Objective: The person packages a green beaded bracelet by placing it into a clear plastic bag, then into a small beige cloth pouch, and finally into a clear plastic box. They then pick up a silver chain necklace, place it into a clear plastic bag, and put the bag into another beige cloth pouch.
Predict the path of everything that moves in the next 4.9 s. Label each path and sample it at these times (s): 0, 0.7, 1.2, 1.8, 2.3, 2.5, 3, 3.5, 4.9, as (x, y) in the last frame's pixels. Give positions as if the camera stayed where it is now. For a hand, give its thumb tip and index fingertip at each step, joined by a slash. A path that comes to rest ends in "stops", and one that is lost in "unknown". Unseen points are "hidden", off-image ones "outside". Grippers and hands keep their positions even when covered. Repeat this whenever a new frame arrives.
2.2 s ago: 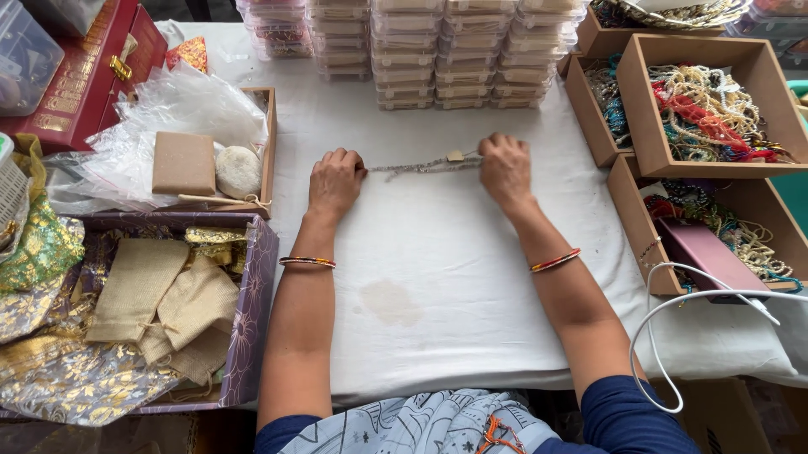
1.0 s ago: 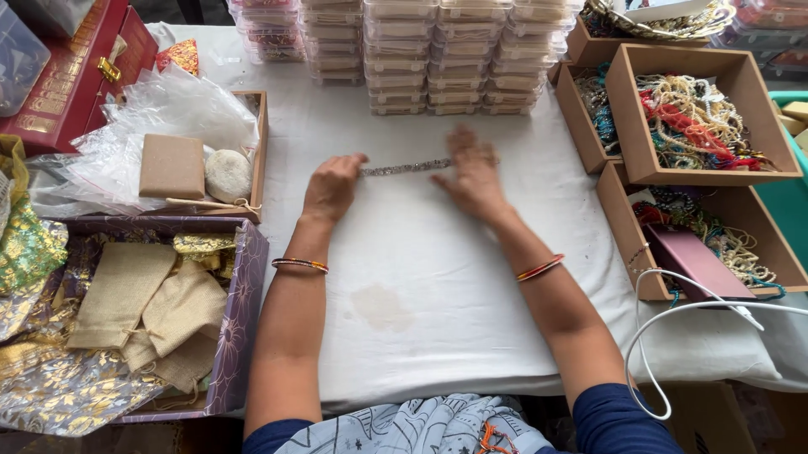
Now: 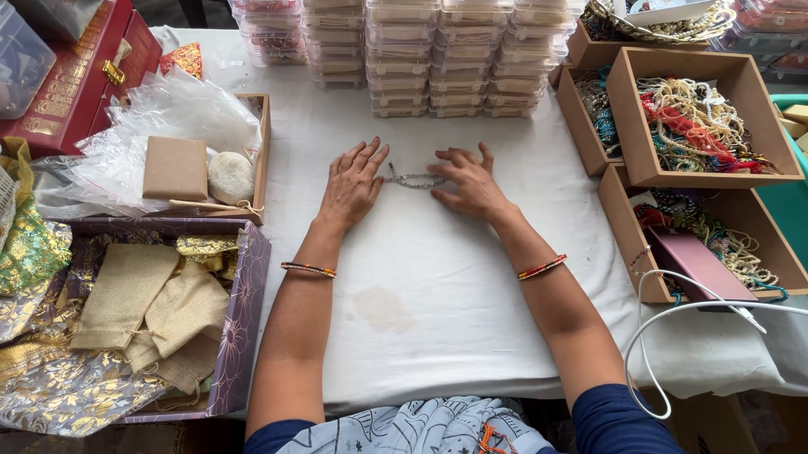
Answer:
silver chain necklace with tag: (415, 180) (414, 178) (423, 180) (430, 176) (413, 170) (452, 169) (419, 174) (441, 171) (414, 182)
left hand: (377, 173)/(381, 146) (339, 154)/(317, 115) (392, 175)/(372, 148) (410, 179)/(406, 149) (385, 178)/(379, 173) (400, 179)/(395, 175) (374, 161)/(374, 160) (376, 165)/(376, 166) (407, 157)/(411, 169)
right hand: (434, 191)/(432, 170) (445, 178)/(444, 165) (459, 169)/(456, 156) (463, 175)/(453, 166) (433, 179)/(427, 161) (411, 194)/(406, 173) (440, 174)/(436, 159) (500, 148)/(500, 148) (415, 188)/(422, 185)

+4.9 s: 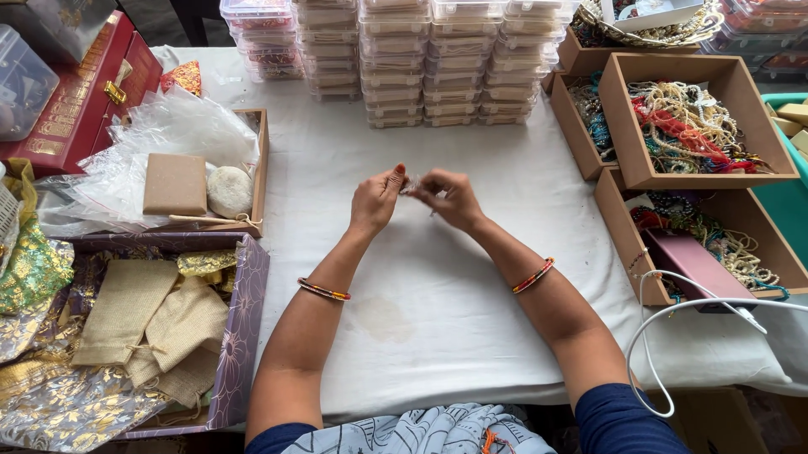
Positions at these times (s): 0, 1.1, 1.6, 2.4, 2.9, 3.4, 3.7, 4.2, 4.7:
left hand: (403, 165)/(408, 177) (403, 173)/(406, 176) (407, 169)/(411, 169) (416, 189)/(412, 192) (429, 197)/(427, 196) (421, 197)/(420, 190) (417, 194)/(407, 176) (402, 191)/(397, 185) (411, 196)/(411, 185)
right hand: (412, 195)/(418, 192) (433, 168)/(431, 176) (405, 208)/(394, 195) (422, 206)/(427, 207) (429, 173)/(422, 171) (426, 175)/(416, 185) (426, 177)/(416, 184) (426, 174)/(403, 180) (424, 183)/(416, 174)

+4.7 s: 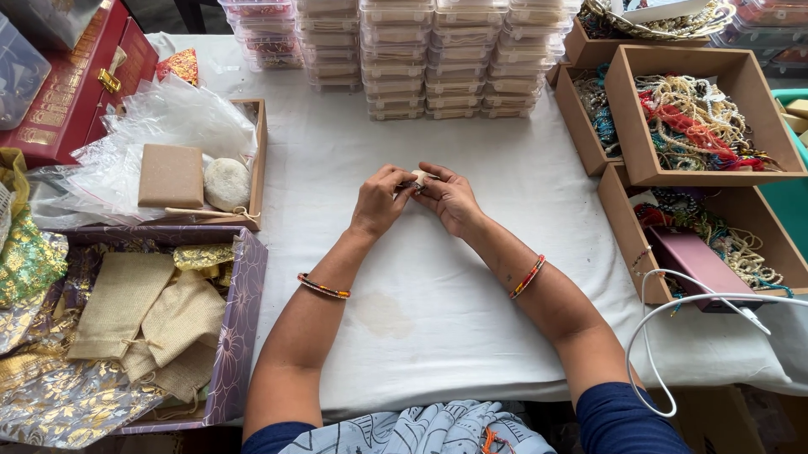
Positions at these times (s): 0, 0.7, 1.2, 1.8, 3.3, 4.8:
silver chain necklace with tag: (415, 180) (417, 182) (415, 188) (416, 179) (397, 195) (402, 203)
left hand: (414, 188)/(414, 178) (419, 192)/(419, 189) (414, 181)/(414, 178) (411, 191)/(422, 184) (357, 177)/(355, 170) (15, 120)/(4, 120)
right hand: (427, 175)/(419, 166) (424, 177)/(415, 171) (420, 178)/(413, 173) (432, 177)/(417, 174) (404, 195)/(397, 184) (406, 201)/(397, 193)

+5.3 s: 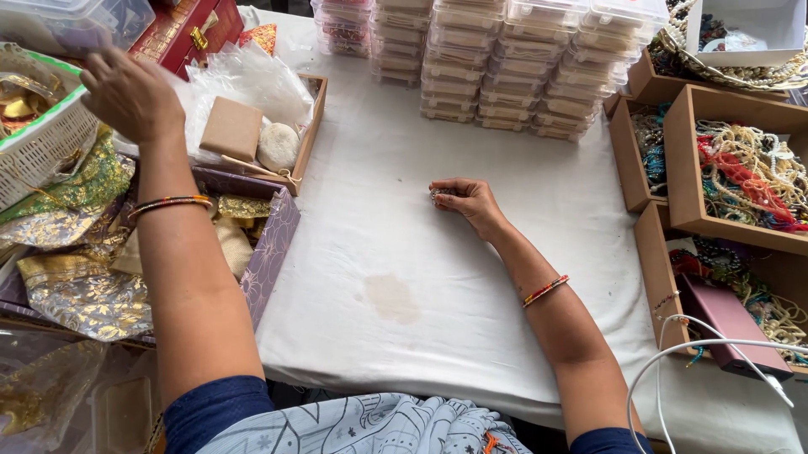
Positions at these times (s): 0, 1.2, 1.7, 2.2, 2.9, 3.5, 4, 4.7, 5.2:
silver chain necklace with tag: (434, 194) (451, 181) hidden hidden hidden (461, 191) (445, 180) (458, 175) (475, 182)
small clear plastic bag: (170, 91) (413, 150) (402, 155) (407, 153) (456, 175) (463, 166) (471, 152) (479, 154) (484, 161)
left hand: (137, 66)/(127, 66) (442, 182)/(442, 146) (420, 164)/(427, 159) (433, 180)/(442, 171) (444, 184)/(457, 168) (437, 160)/(425, 123) (446, 168)/(449, 161) (460, 186)/(459, 147) (458, 180)/(454, 167)
right hand: (438, 194)/(432, 185) (453, 191)/(450, 176) (448, 195)/(440, 184) (456, 183)/(450, 171) (458, 195)/(455, 184) (495, 153)/(498, 156) (505, 153)/(522, 127) (477, 165)/(485, 155) (492, 166)/(488, 158)

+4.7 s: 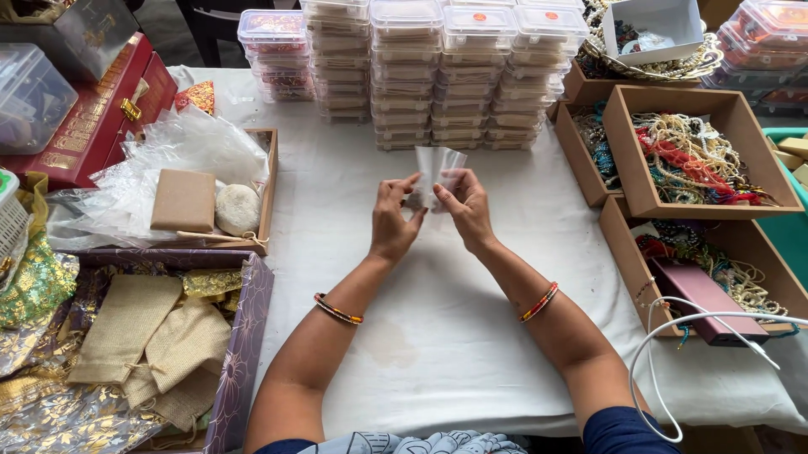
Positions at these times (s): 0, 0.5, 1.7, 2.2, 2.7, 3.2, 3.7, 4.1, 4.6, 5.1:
silver chain necklace with tag: (419, 199) (437, 203) (417, 200) (421, 199) (420, 201) (420, 199) (424, 200) (432, 190) (453, 180) hidden
small clear plastic bag: (436, 177) (441, 182) (417, 200) (421, 202) (416, 204) (418, 202) (422, 203) (428, 192) (451, 170) (418, 203)
beige cloth drawstring pouch: (187, 343) (187, 343) (187, 343) (187, 343) (187, 343) (188, 336) (191, 340) (376, 233) (416, 193) (408, 184)
left hand: (423, 209)/(415, 173) (420, 205)/(414, 193) (396, 195)/(403, 188) (416, 197)/(410, 193) (389, 193)/(381, 191) (177, 312)/(141, 295) (196, 327)/(185, 316) (353, 198)/(350, 199) (421, 221)/(416, 207) (396, 187)/(394, 182)
right hand: (436, 187)/(442, 176) (450, 185)/(445, 178) (439, 213)/(425, 188) (440, 198)/(436, 199) (431, 199)/(424, 192) (430, 195)/(423, 190) (433, 195)/(426, 191) (442, 186)/(435, 181) (463, 167)/(466, 165) (429, 210)/(427, 205)

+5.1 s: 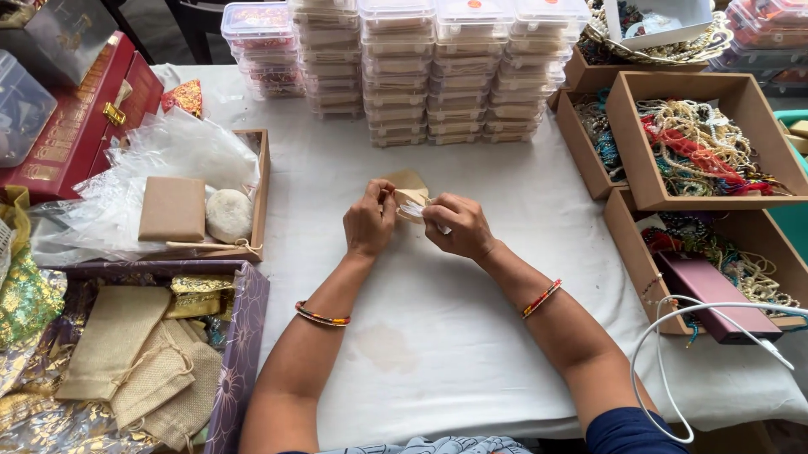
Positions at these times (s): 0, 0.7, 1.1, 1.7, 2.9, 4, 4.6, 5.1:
beige cloth drawstring pouch: (405, 193) (400, 186) (389, 183) (407, 178) (405, 178) (398, 175) (406, 183) (407, 183)
left hand: (393, 194)/(391, 189) (410, 211)/(414, 202) (406, 211)/(414, 205) (393, 210)/(392, 195) (394, 204)/(389, 188) (394, 201)/(395, 196) (391, 208)/(393, 200) (394, 217)/(399, 211)
right hand: (429, 218)/(426, 213) (423, 209)/(432, 214) (425, 208)/(427, 201) (425, 227)/(417, 191) (407, 207)/(405, 193) (409, 195)/(411, 177) (440, 206)/(428, 192) (448, 185)/(446, 187)

